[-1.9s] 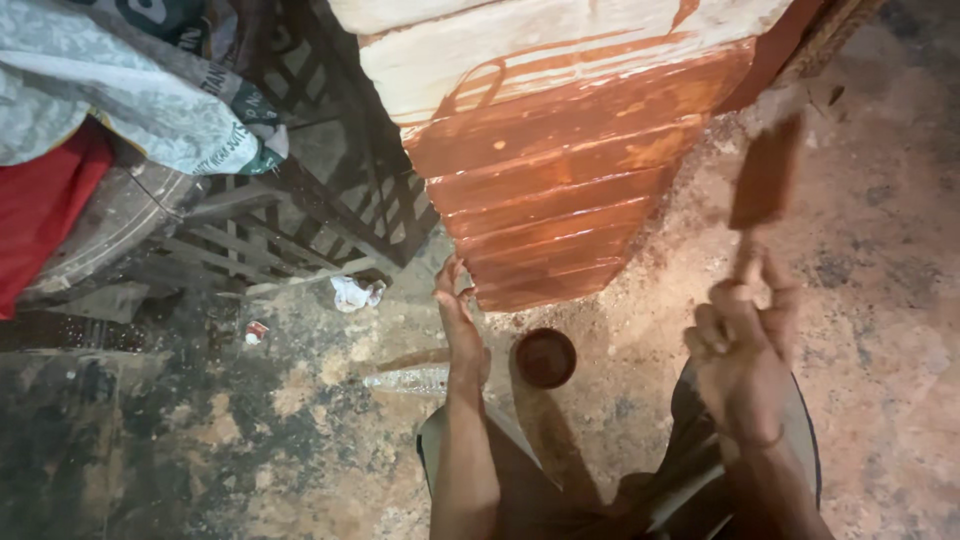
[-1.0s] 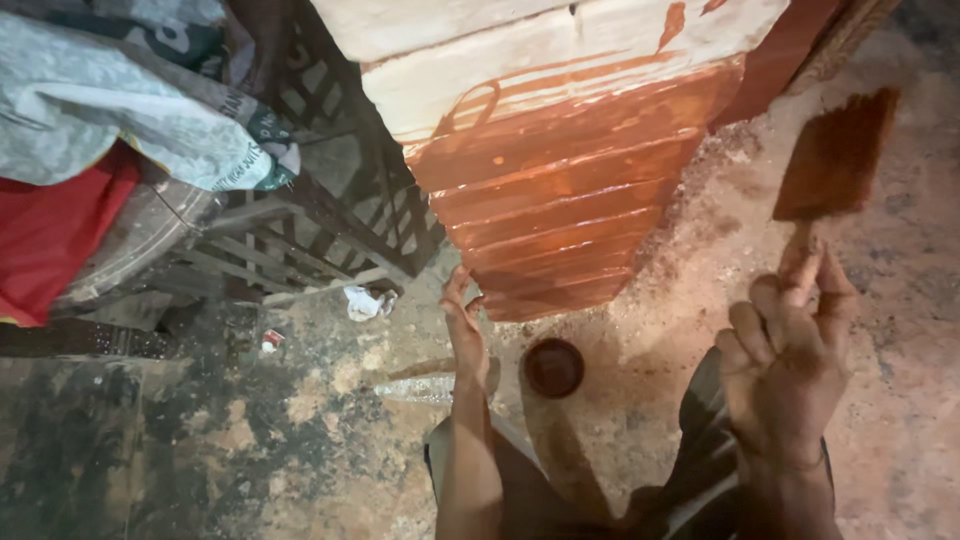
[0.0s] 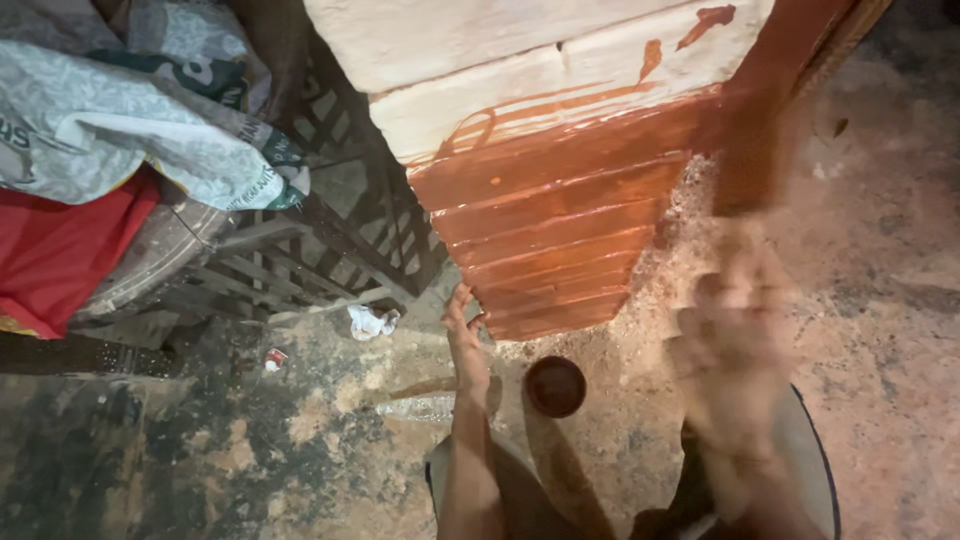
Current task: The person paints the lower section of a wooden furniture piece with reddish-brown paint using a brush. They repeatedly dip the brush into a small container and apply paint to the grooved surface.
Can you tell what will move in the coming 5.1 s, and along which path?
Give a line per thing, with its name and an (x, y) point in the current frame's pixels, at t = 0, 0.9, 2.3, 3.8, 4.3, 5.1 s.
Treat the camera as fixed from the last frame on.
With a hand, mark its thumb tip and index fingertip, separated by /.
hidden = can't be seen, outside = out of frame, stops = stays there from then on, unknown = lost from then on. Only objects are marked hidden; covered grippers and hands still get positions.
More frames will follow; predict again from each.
wide paintbrush with wooden handle: (746, 202) (523, 354) (552, 283) (622, 252) (580, 326) (633, 326)
right hand: (714, 293)/(738, 245) (539, 382)/(530, 361) (621, 319)/(575, 302) (642, 324)/(641, 285) (626, 366)/(604, 356) (647, 381)/(646, 353)

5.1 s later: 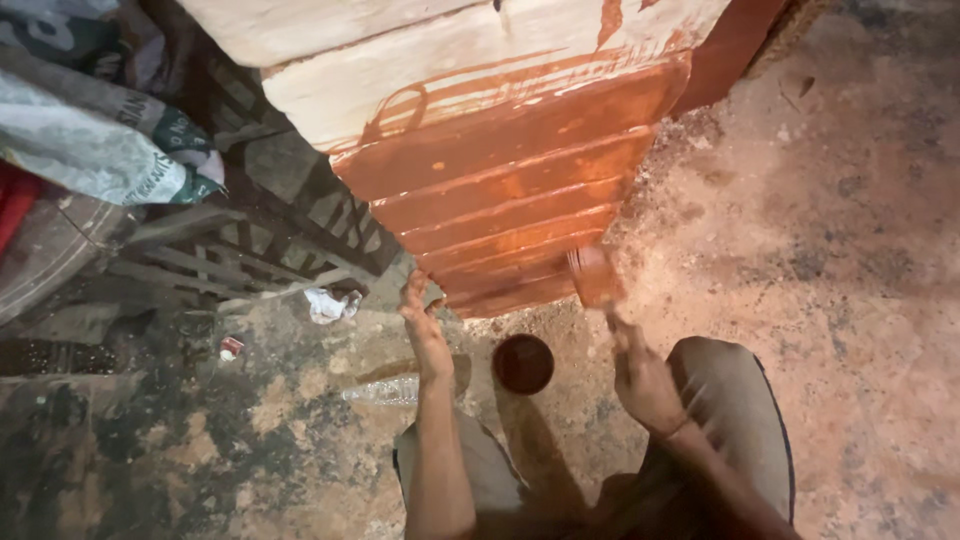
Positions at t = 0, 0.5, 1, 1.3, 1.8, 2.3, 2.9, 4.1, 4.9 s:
wide paintbrush with wooden handle: (602, 293) (640, 244) (599, 257) (570, 315) (640, 202) (536, 311) (571, 212) (533, 215) (472, 297)
right hand: (616, 347)/(615, 320) (713, 318)/(665, 294) (614, 316)/(619, 291) (597, 347)/(580, 345) (685, 317)/(653, 262) (555, 360)/(552, 332) (612, 321)/(588, 264) (537, 317)/(555, 252) (526, 335)/(492, 320)

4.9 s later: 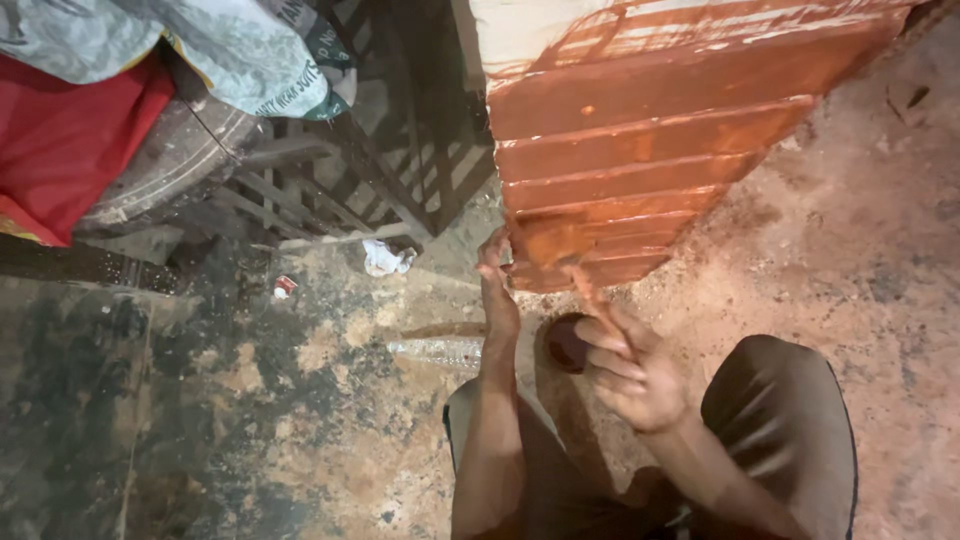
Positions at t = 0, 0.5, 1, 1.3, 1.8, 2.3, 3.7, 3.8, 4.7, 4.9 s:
wide paintbrush with wooden handle: (567, 260) (603, 192) (585, 280) (712, 189) (616, 263) (660, 235) outside (907, 147) (825, 198) outside
right hand: (617, 308)/(585, 287) (621, 287)/(628, 241) (604, 323)/(593, 316) (773, 286)/(734, 252) (627, 324)/(631, 299) (711, 300)/(679, 266) outside (855, 283)/(889, 231) (881, 309)/(843, 279) outside

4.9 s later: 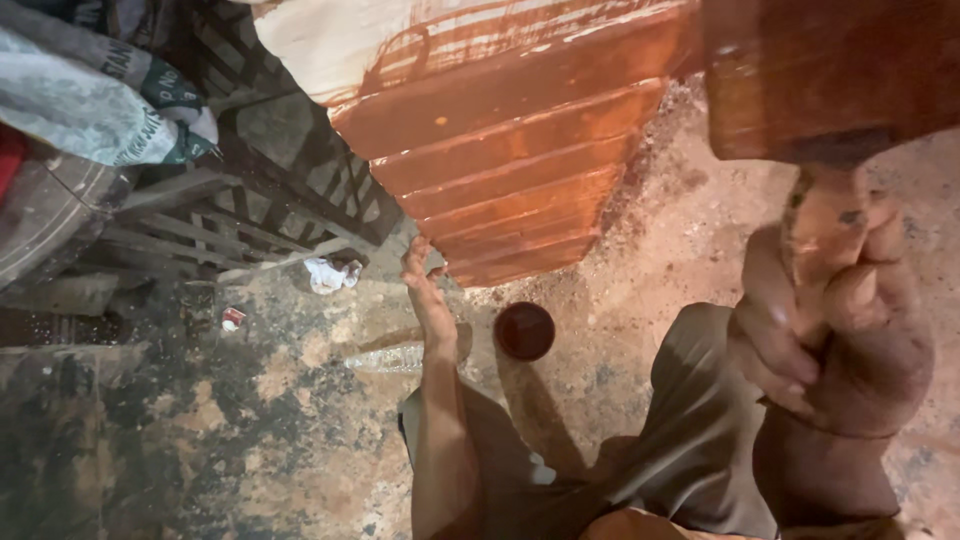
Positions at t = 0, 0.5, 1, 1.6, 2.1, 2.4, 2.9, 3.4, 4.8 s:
wide paintbrush with wooden handle: (834, 135) (592, 279) (629, 182) (559, 274) (569, 189) (553, 160) (508, 279) (533, 137) (543, 257)
right hand: (858, 269)/(836, 204) (602, 314)/(605, 310) (667, 278)/(657, 224) (571, 310)/(570, 295) (605, 296)/(593, 242) (565, 272)/(566, 224) (532, 323)/(526, 309) (521, 286)/(525, 218) (562, 309)/(563, 286)

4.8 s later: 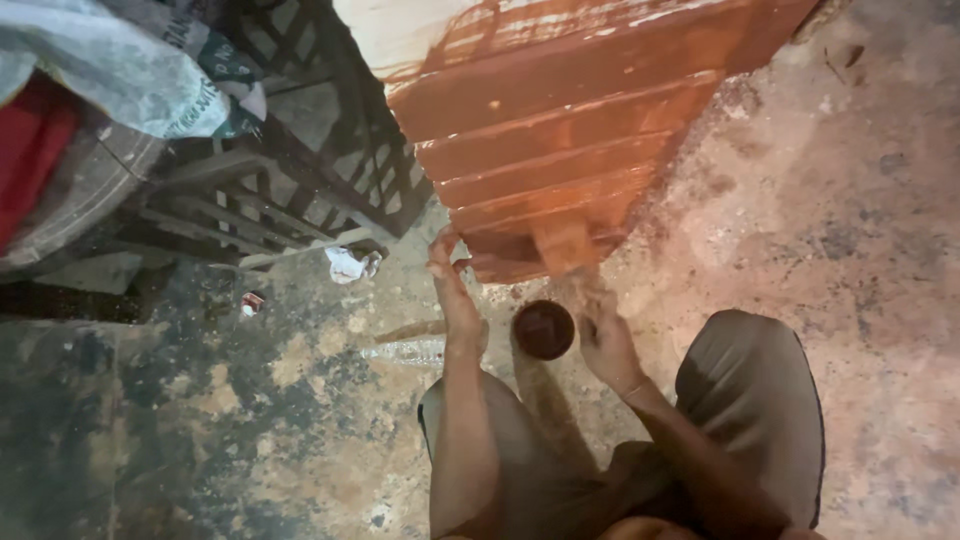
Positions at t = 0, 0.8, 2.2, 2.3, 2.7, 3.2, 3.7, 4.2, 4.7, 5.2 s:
wide paintbrush with wooden handle: (570, 261) (503, 266) (620, 255) (584, 260) (552, 285) (541, 291) (431, 294) (546, 259) (648, 254) (594, 257)
left hand: (429, 264)/(454, 224) (422, 267)/(448, 227) (424, 270)/(446, 230) (426, 271)/(449, 229) (425, 277)/(448, 235) (438, 276)/(446, 236) (445, 250)/(444, 218) (555, 384)/(551, 318) (464, 294)/(448, 274) (463, 268)/(446, 251)
right hand: (587, 315)/(589, 292) (525, 318)/(520, 315) (609, 310)/(623, 286) (572, 316)/(581, 295) (563, 328)/(562, 306) (554, 328)/(542, 328) (469, 331)/(468, 324) (587, 301)/(565, 269) (661, 289)/(661, 275) (600, 298)/(601, 273)

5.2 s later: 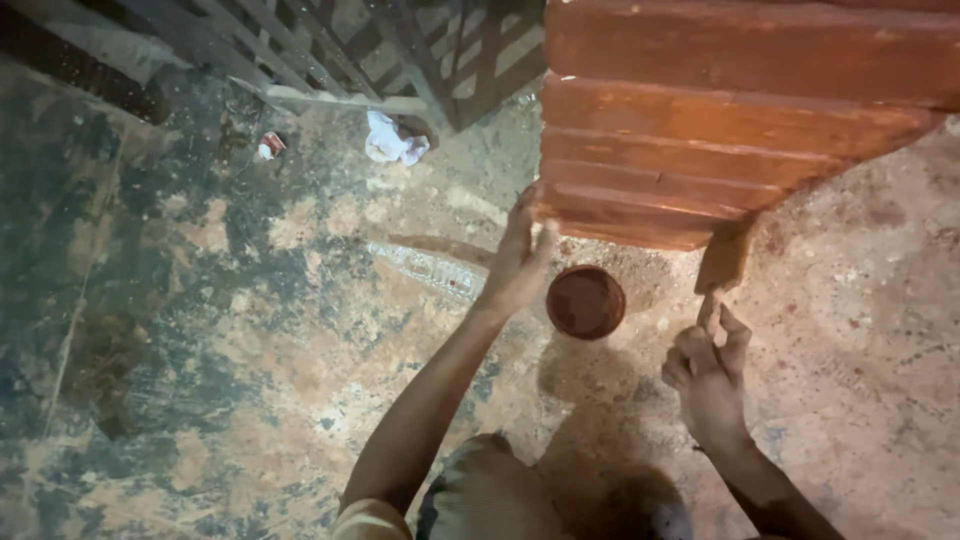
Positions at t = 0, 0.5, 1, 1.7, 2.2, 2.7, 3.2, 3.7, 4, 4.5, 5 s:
wide paintbrush with wooden handle: (717, 280) (617, 313) (612, 328) (646, 334) (642, 360) (637, 290) (759, 310) (565, 252) (754, 304) (596, 264) (714, 295)
small round paint container: (585, 301) (585, 301) (585, 301) (591, 315) (591, 334) (605, 378) stops
left hand: (553, 222)/(537, 183) (519, 220)/(527, 192) (542, 330)/(536, 296) (561, 328)/(553, 291) (559, 340)/(559, 307) (568, 380)/(577, 339) (562, 238)/(542, 180) (542, 175)/(541, 132) (556, 204)/(550, 156) (567, 201)/(562, 161) (567, 217)/(556, 166)
right hand: (695, 332)/(713, 304) (656, 380)/(643, 333) (654, 370)/(625, 330) (696, 411)/(684, 374) (688, 429)/(674, 410) (680, 349)/(659, 326) (723, 389)/(753, 360) (579, 333)/(581, 301) (752, 382)/(766, 346) (616, 344)/(614, 297) (733, 351)/(729, 319)

